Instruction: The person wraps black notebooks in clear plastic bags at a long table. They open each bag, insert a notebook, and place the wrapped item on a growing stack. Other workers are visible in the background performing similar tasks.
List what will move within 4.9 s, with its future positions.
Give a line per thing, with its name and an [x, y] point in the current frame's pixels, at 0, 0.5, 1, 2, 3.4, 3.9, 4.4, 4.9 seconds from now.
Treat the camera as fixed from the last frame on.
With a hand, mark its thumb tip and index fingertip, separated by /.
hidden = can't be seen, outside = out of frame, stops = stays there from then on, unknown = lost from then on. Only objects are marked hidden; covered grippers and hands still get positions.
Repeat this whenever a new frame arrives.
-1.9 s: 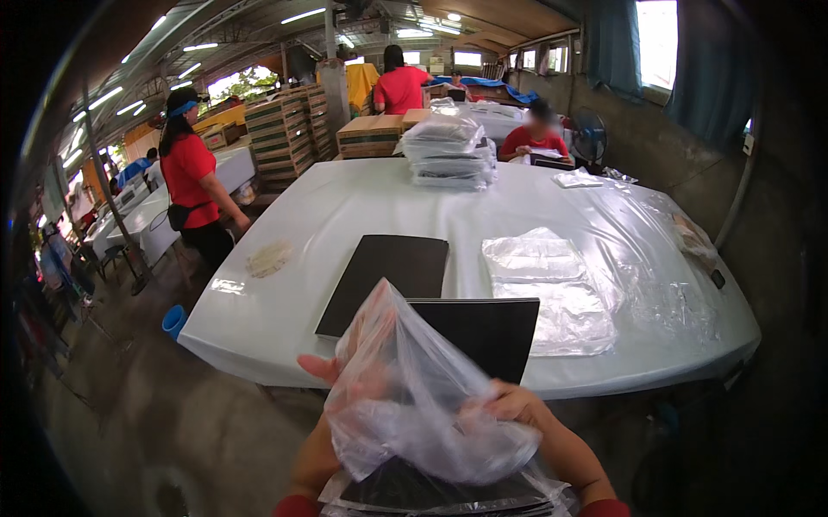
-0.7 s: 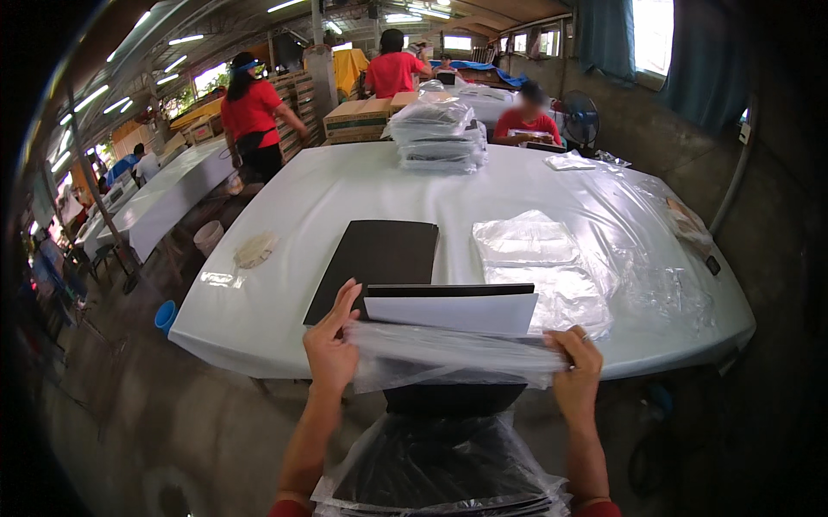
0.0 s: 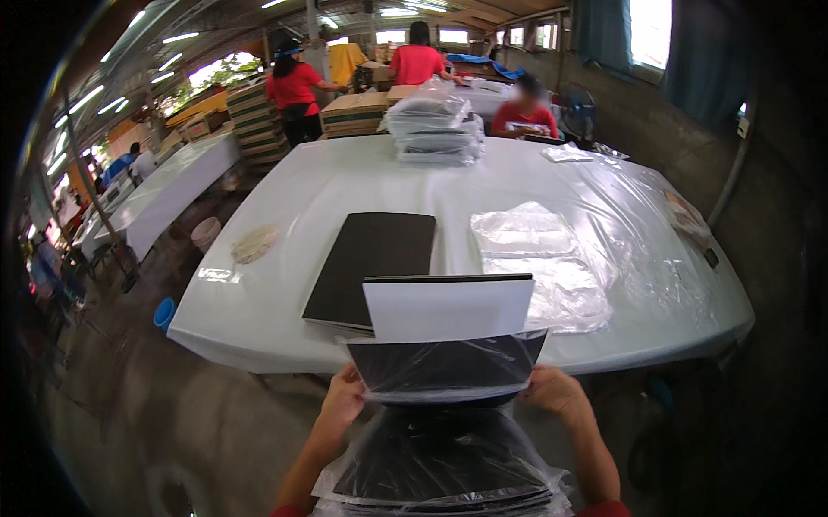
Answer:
clear plastic bag: [446, 368] [442, 449] [438, 440] stops
clear plastic bag: hidden hidden [549, 290] [550, 265] [519, 249] [525, 286] [531, 329] [484, 382]
left hand: [368, 389]/[374, 370] [375, 414]/[377, 404] [329, 381]/[326, 367] [516, 229]/[497, 165] [499, 229]/[502, 202] [472, 286]/[498, 246] [457, 351]/[482, 293] [457, 351]/[483, 329]
right hand: [525, 384]/[519, 375] [516, 400]/[518, 393] [554, 317]/[546, 304] [525, 209]/[533, 204] [520, 189]/[549, 210] [558, 307]/[562, 284] [570, 321]/[567, 305] [497, 366]/[498, 347]

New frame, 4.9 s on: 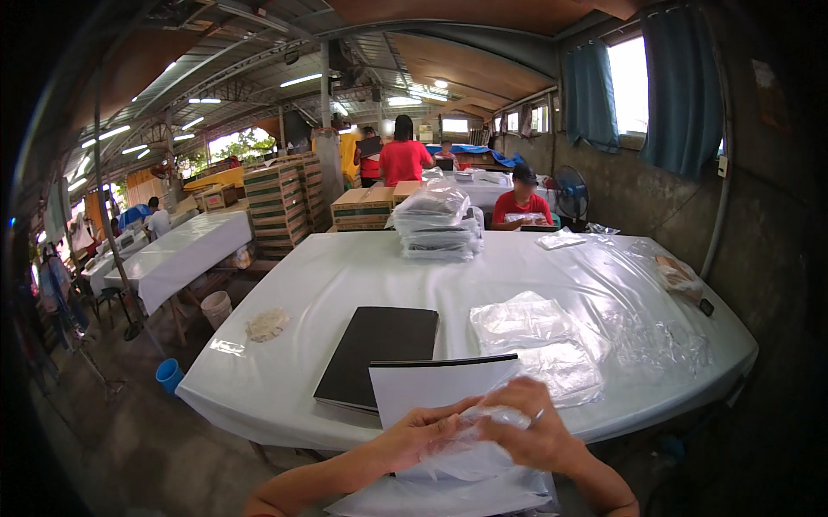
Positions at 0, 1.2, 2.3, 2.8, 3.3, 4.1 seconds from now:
clear plastic bag: [479, 446] [468, 484] [418, 466] [422, 456] [487, 451] [410, 444]
left hand: [455, 421]/[478, 404] [463, 471]/[477, 456] [352, 441]/[391, 452] [384, 452]/[417, 445] [404, 489]/[444, 483] [321, 454]/[344, 439]
right hand: [489, 432]/[488, 415] [494, 460]/[492, 448] [487, 451]/[475, 454] [477, 442]/[464, 434] [544, 395]/[541, 381] [493, 460]/[480, 450]

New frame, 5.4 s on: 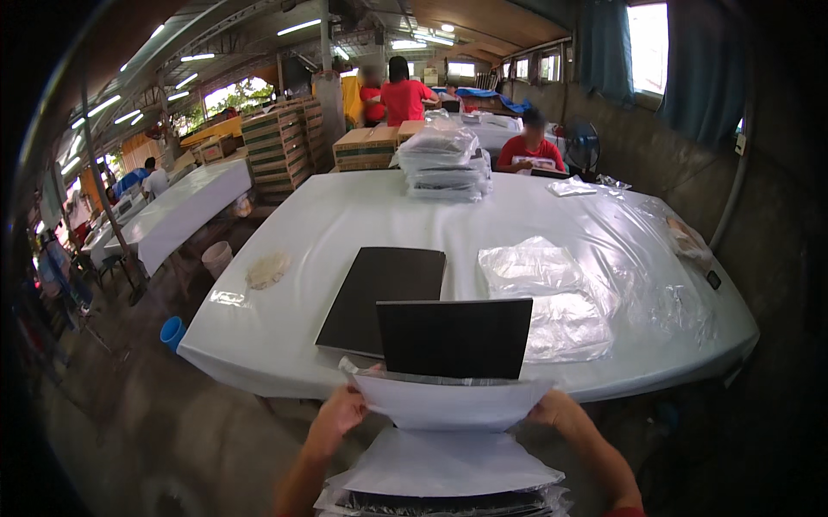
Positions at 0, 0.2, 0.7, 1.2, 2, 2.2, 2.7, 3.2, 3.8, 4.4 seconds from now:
clear plastic bag: [446, 398] [444, 450] [440, 454] [443, 450] [429, 457] stops
clear plastic bag: hidden hidden hidden hidden hidden [560, 322] [560, 322] [559, 321] [552, 307] [530, 310]
left hand: [367, 396]/[376, 374] [377, 434]/[382, 419] [382, 415]/[383, 415] [403, 424]/[399, 427] [371, 429]/[371, 417] [256, 293]/[260, 277] [270, 223]/[261, 202] [382, 276]/[392, 236] [427, 309]/[445, 268] [464, 340]/[471, 322]
right hand: [514, 391]/[508, 388] [514, 419]/[511, 420] [508, 410]/[509, 408] [486, 418]/[485, 421] [496, 430]/[501, 422] [551, 388]/[549, 384] [556, 343]/[550, 337] [545, 341]/[544, 338] [559, 284]/[561, 285] [551, 303]/[558, 298]

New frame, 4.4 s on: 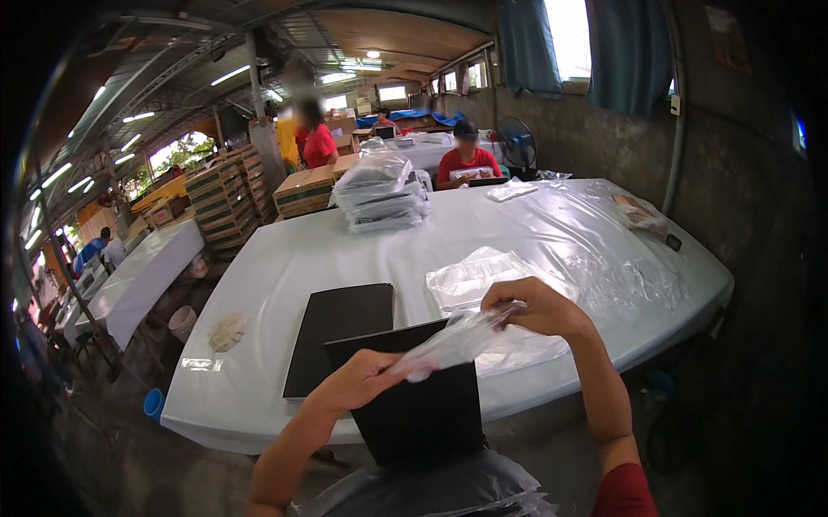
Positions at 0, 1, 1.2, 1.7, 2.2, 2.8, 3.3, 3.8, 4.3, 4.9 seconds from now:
clear plastic bag: [453, 344] [388, 403] [434, 456] [381, 452] [386, 448] [382, 450] [372, 440] [360, 477] [353, 453] [386, 431]
clear plastic bag: hidden [510, 372] [506, 336] stops
left hand: [411, 377]/[417, 357] [334, 426]/[371, 405] [380, 470]/[419, 459] [335, 413]/[374, 389] [385, 393]/[409, 378] [374, 400]/[401, 380] [362, 393]/[361, 374] [388, 450]/[418, 459] [293, 434]/[312, 413] [357, 454]/[392, 440]
right hand: [489, 325]/[496, 317] [513, 364]/[510, 362] [511, 311]/[512, 302] [524, 306]/[524, 297] [419, 444]/[401, 447] [405, 410]/[386, 405] [448, 450]/[445, 442] [461, 419]/[462, 409] [463, 371]/[447, 365] [417, 382]/[413, 370]

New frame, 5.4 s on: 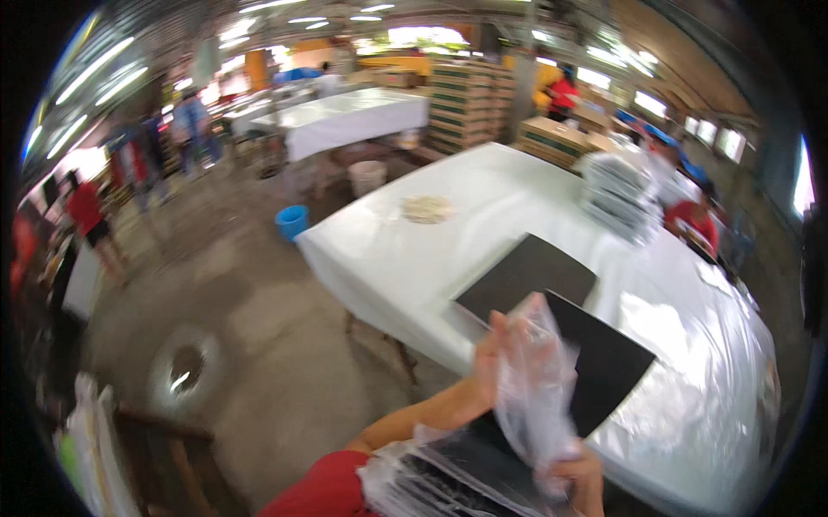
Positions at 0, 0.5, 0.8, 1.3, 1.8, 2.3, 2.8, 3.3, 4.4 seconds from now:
clear plastic bag: [534, 388] [561, 406] [582, 381] [582, 364] [584, 386] [571, 402] [547, 421] [471, 478] [513, 479]
clear plastic bag: [660, 403] [660, 403] [660, 403] [660, 403] [660, 403] [660, 403] [660, 403] [660, 403] [609, 438]
notebook with black and white sheets: [582, 372] [582, 372] [582, 372] [575, 384] [582, 384] [578, 382] [569, 385] [545, 384] [583, 385]
left hand: [492, 318]/[532, 304] [502, 379]/[524, 368] [515, 345]/[548, 322] [518, 324]/[550, 294] [522, 326]/[550, 291] [504, 362]/[538, 334] [473, 392]/[484, 360] [451, 412]/[458, 394] [549, 439]/[555, 444]
right hand: [551, 457]/[543, 439] [638, 452]/[624, 440] [642, 409]/[663, 373] [642, 397]/[662, 352] [644, 435]/[649, 427] [629, 432]/[618, 426] [610, 461]/[603, 448] [555, 471]/[555, 471] [642, 394]/[642, 400]

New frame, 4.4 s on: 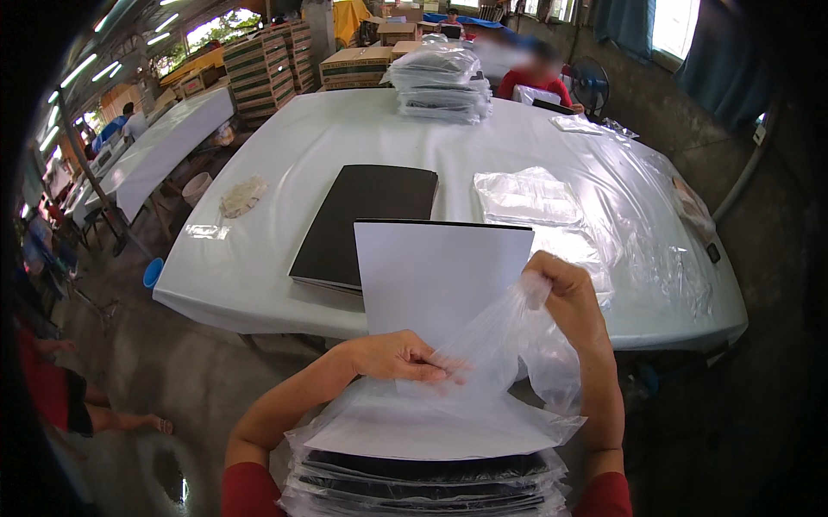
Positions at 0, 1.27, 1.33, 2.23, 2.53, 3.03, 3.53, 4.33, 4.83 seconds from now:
clear plastic bag: [511, 343] [434, 296] [437, 293] [426, 299] [429, 300] [412, 318] [440, 342] [487, 344] [494, 348]
left hand: [442, 375]/[458, 373] [316, 227]/[336, 235] [306, 230]/[327, 237] [288, 266]/[311, 260] [294, 273]/[316, 265] [283, 280]/[271, 248] [457, 343]/[462, 321] [498, 324]/[509, 280] [469, 315]/[480, 305]
right hand: [520, 281]/[525, 286] [529, 338]/[532, 329] [538, 322]/[542, 314] [499, 314]/[526, 298] [520, 311]/[535, 298] [527, 313]/[539, 298] [480, 333]/[501, 280] [511, 302]/[517, 289] [487, 323]/[495, 309]

